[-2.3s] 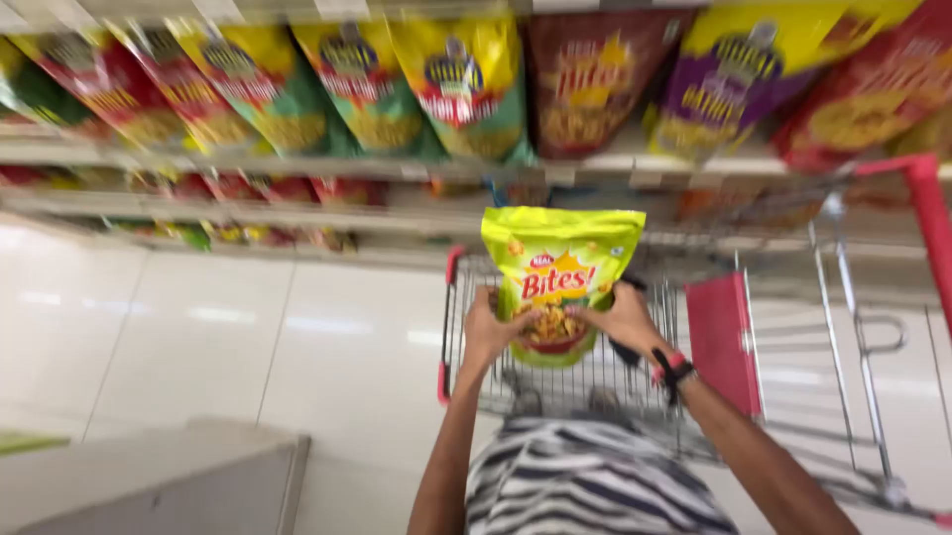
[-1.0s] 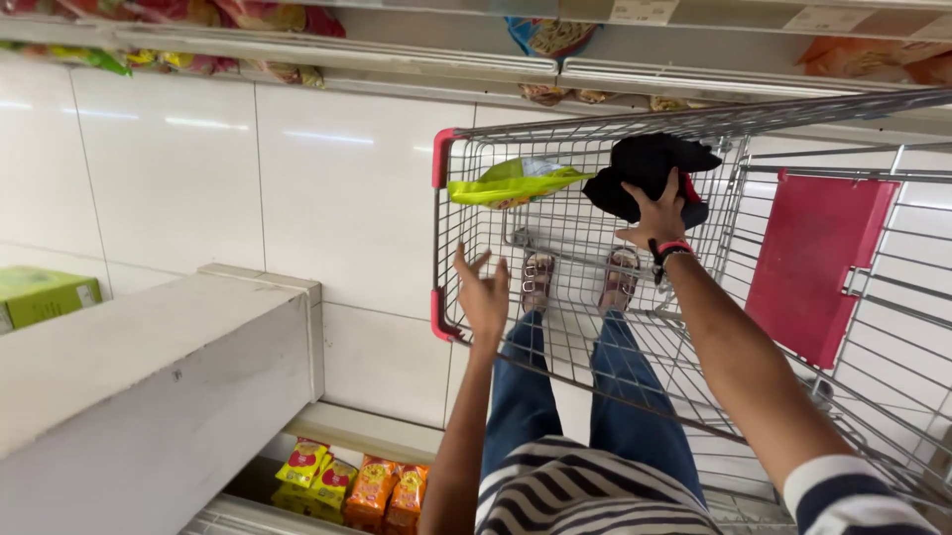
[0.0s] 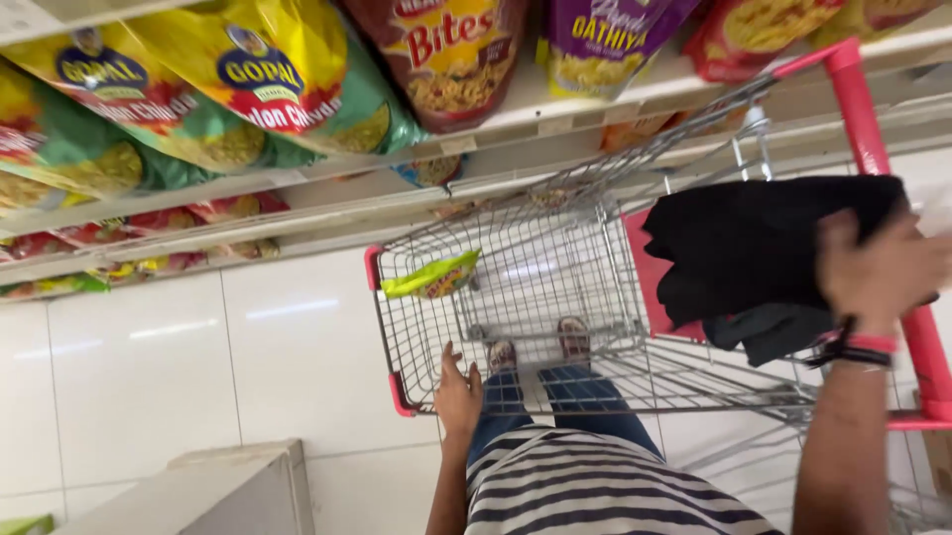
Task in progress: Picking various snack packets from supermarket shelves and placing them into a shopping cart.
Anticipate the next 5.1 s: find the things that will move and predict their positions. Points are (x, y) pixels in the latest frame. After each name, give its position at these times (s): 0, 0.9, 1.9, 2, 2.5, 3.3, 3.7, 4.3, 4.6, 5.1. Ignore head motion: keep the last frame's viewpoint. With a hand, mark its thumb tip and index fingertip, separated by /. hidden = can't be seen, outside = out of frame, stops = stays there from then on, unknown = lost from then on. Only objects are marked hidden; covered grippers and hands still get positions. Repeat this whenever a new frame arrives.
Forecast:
lime green Bites snack packet: hidden hidden hidden hidden outside hidden (336, 190) (459, 326) (465, 322) (445, 306)
metal shopping cart with red trim: (632, 297) hidden hidden hidden hidden (581, 292) stops
left hand: (472, 365)/(446, 344) outside outside outside outside outside (401, 241)/(311, 123) (463, 342)/(441, 310) (443, 344)/(442, 324) (429, 318)/(423, 309)
right hand: (848, 224)/(902, 219) (374, 6)/outside outside outside outside outside (493, 208)/(491, 137) (511, 312)/(486, 288) (517, 311)/(501, 296) (505, 290)/(494, 265)

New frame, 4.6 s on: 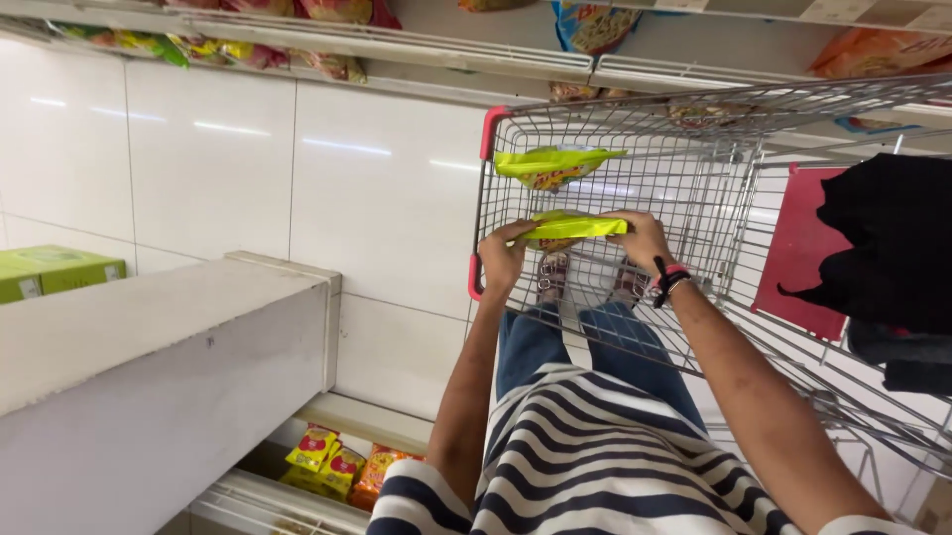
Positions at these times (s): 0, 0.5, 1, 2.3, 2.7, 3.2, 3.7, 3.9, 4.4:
lime green Bites snack packet: (568, 227) (563, 204) (539, 265) stops
lime green Bites snack packet: hidden hidden hidden hidden hidden (626, 242) (556, 270) (547, 266) (554, 316)
left hand: (524, 239)/(532, 220) (525, 208)/(522, 197) (673, 100)/(670, 33) unknown
right hand: (608, 236)/(598, 214) (611, 211)/(611, 180) (869, 39)/outside unknown

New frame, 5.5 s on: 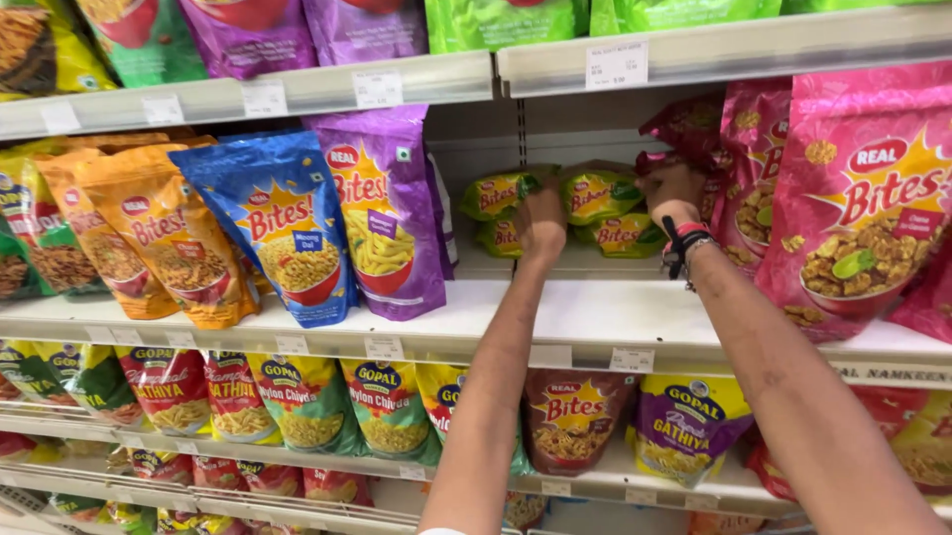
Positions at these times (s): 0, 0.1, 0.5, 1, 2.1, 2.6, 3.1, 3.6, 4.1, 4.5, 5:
lime green Bites snack packet: (599, 193) (602, 190) (621, 222) (614, 255) outside outside outside outside outside outside outside
left hand: (550, 195)/(550, 180) (548, 194)/(550, 180) (559, 240)/(548, 240) (582, 232)/(562, 244) outside outside outside outside outside outside outside
right hand: (637, 183)/(644, 177) (647, 177)/(651, 174) (684, 221)/(685, 219) (639, 237)/(637, 243) outside outside outside outside outside outside outside

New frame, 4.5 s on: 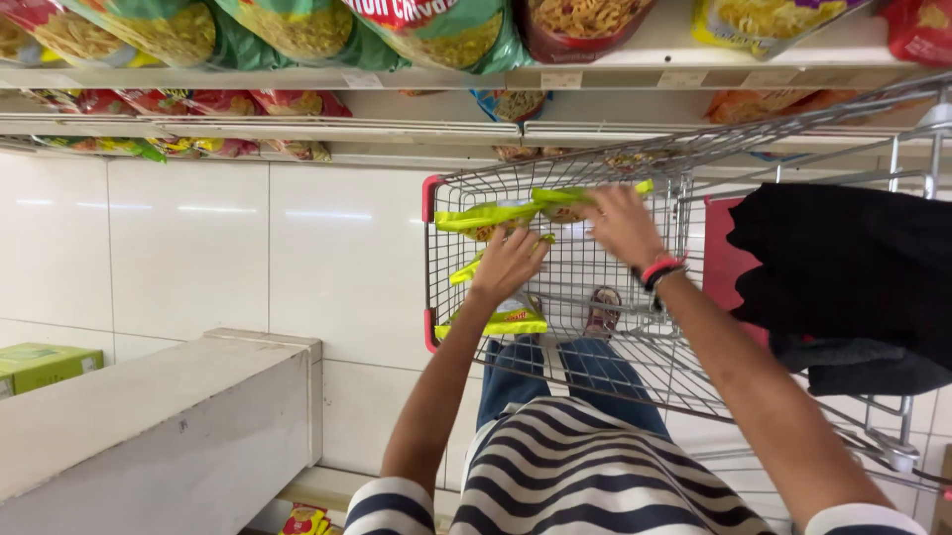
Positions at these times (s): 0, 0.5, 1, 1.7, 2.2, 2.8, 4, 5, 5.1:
lime green Bites snack packet: (469, 270) (501, 252) (479, 268) stops
lime green Bites snack packet: (580, 201) (599, 201) (587, 204) (589, 222) stops
pink Bites snack packet: hidden hidden hidden hidden hidden hidden (613, 281) (577, 273) (577, 273)
metal shopping cart with red trim: (669, 282) (669, 282) (669, 282) (669, 282) (669, 282) (669, 282) (669, 282) (654, 301) (677, 288)
left hand: (543, 265)/(543, 242) (488, 257)/(490, 247) (552, 200)/(554, 186) (584, 179)/(581, 145) unknown
right hand: (588, 230)/(576, 203) (540, 253)/(530, 241) (607, 209)/(606, 191) (623, 183)/(620, 167) outside unknown

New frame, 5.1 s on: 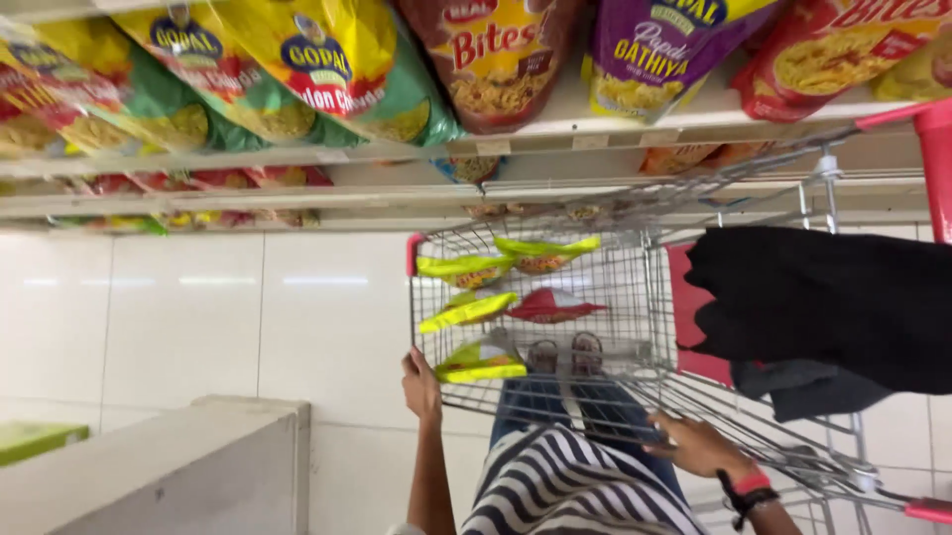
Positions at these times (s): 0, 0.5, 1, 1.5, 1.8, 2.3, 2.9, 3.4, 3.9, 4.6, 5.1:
pink Bites snack packet: outside outside outside outside outside outside (946, 229) (940, 313) (826, 321) (830, 331) (830, 331)
metal shopping cart with red trim: (647, 320) (708, 331) (864, 306) (864, 306) (864, 306) (864, 306) (864, 306) (864, 306) (864, 306) (865, 311) (814, 325)
left hand: (412, 361)/(414, 363) (473, 347)/(452, 341) unknown

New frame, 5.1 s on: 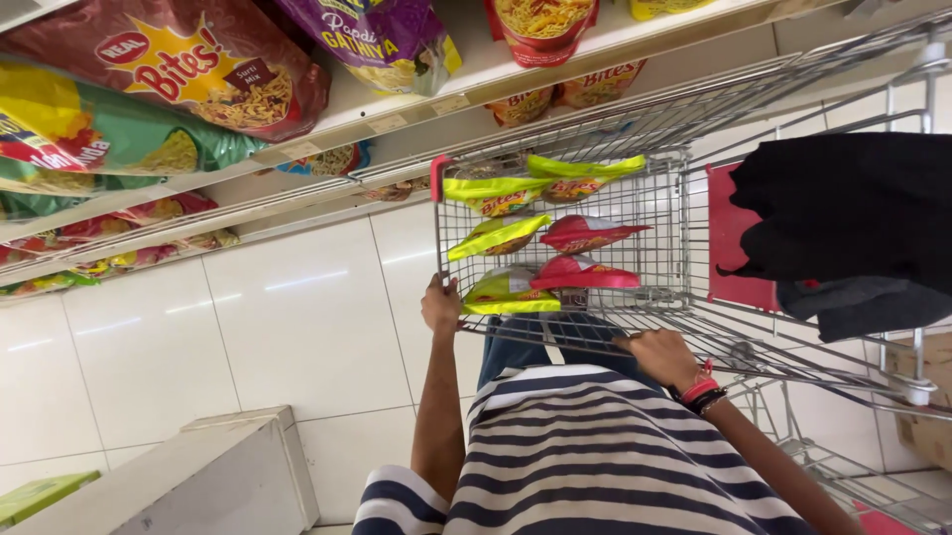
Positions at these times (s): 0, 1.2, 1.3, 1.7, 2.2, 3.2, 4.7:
pink Bites snack packet: hidden hidden hidden hidden outside (615, 268) (583, 287)
metal shopping cart with red trim: (669, 245) (762, 282) stops
left hand: (456, 279)/(448, 277) (527, 84)/(475, 46) outside unknown
right hand: (642, 352)/(614, 337) (690, 82)/(724, 0) outside unknown

